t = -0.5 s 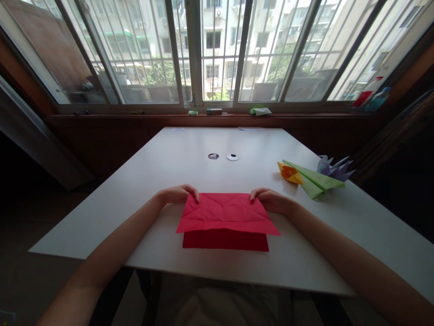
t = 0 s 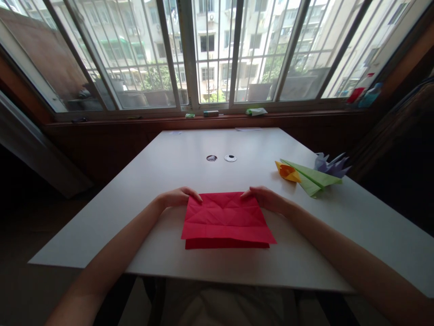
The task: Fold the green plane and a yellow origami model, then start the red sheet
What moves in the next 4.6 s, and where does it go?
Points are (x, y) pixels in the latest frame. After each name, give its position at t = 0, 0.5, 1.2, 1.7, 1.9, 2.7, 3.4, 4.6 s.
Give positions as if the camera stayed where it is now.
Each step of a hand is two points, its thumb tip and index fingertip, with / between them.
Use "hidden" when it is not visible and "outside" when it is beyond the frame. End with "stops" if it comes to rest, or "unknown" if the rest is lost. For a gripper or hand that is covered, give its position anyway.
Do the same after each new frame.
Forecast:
red paper sheet: (227, 218) (225, 212) (218, 225) (217, 225) (218, 225) (225, 205) (223, 206) (216, 206)
left hand: (198, 203)/(202, 202) (196, 183)/(202, 186) (212, 199)/(211, 202) (212, 198)/(210, 201) (212, 198)/(210, 201) (214, 198)/(218, 190) (222, 215)/(222, 195) (220, 216)/(216, 190)
right hand: (249, 190)/(242, 198) (240, 197)/(235, 193) (232, 204)/(231, 188) (232, 205)/(230, 190) (233, 202)/(230, 190) (240, 191)/(240, 187) (237, 193)/(239, 182) (233, 208)/(221, 205)

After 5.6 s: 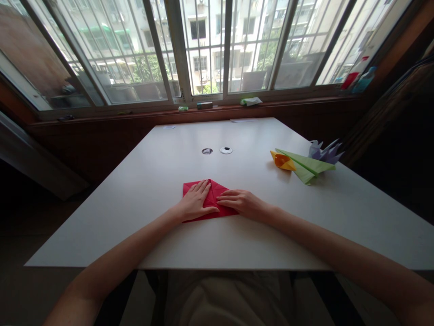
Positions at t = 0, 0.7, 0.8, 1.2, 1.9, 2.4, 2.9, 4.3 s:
right hand: (227, 206)/(216, 204) (226, 206)/(218, 204) (226, 205)/(218, 205) (227, 206)/(218, 204) (227, 206)/(217, 204) (226, 206)/(217, 204) (229, 207)/(215, 206) (232, 196)/(226, 198)

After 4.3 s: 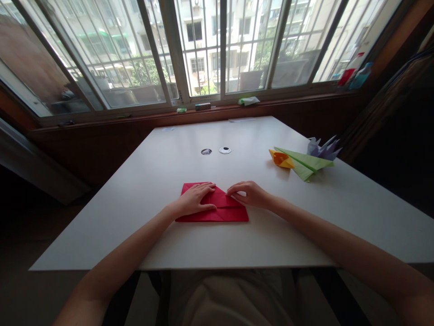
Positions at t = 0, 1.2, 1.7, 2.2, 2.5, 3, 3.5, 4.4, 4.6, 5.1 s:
red paper sheet: (214, 202) (217, 205) (214, 204) (212, 206) (208, 211) (209, 220) (213, 225) (217, 225) (217, 225) (225, 207)
left hand: (216, 208)/(217, 190) (218, 206)/(224, 199) (212, 198)/(215, 186) (214, 199)/(212, 186) (213, 204)/(210, 189) (214, 200)/(217, 193) (217, 205)/(213, 198) (219, 204)/(217, 197) (220, 206)/(221, 194) (213, 193)/(211, 193)
right hand: (232, 195)/(226, 198) (241, 207)/(228, 197) (241, 207)/(227, 197) (230, 208)/(221, 189) (229, 193)/(224, 189) (229, 195)/(225, 195) (233, 185)/(231, 184) (231, 198)/(225, 188) (230, 198)/(224, 186) (235, 174)/(233, 169)

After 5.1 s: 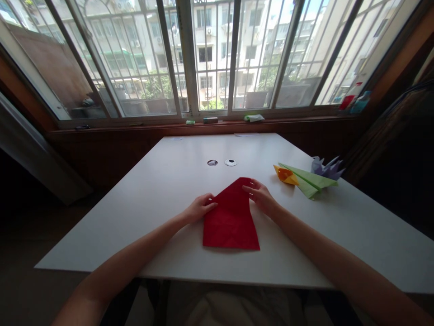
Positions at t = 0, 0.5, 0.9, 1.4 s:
red paper sheet: (231, 218) (227, 193) (222, 192) (225, 189)
left hand: (219, 203)/(217, 204) (212, 190)/(207, 175) (209, 194)/(212, 190) (213, 194)/(214, 192)
right hand: (241, 186)/(239, 182) (237, 192)/(235, 191) (232, 221)/(226, 187) (232, 211)/(220, 210)

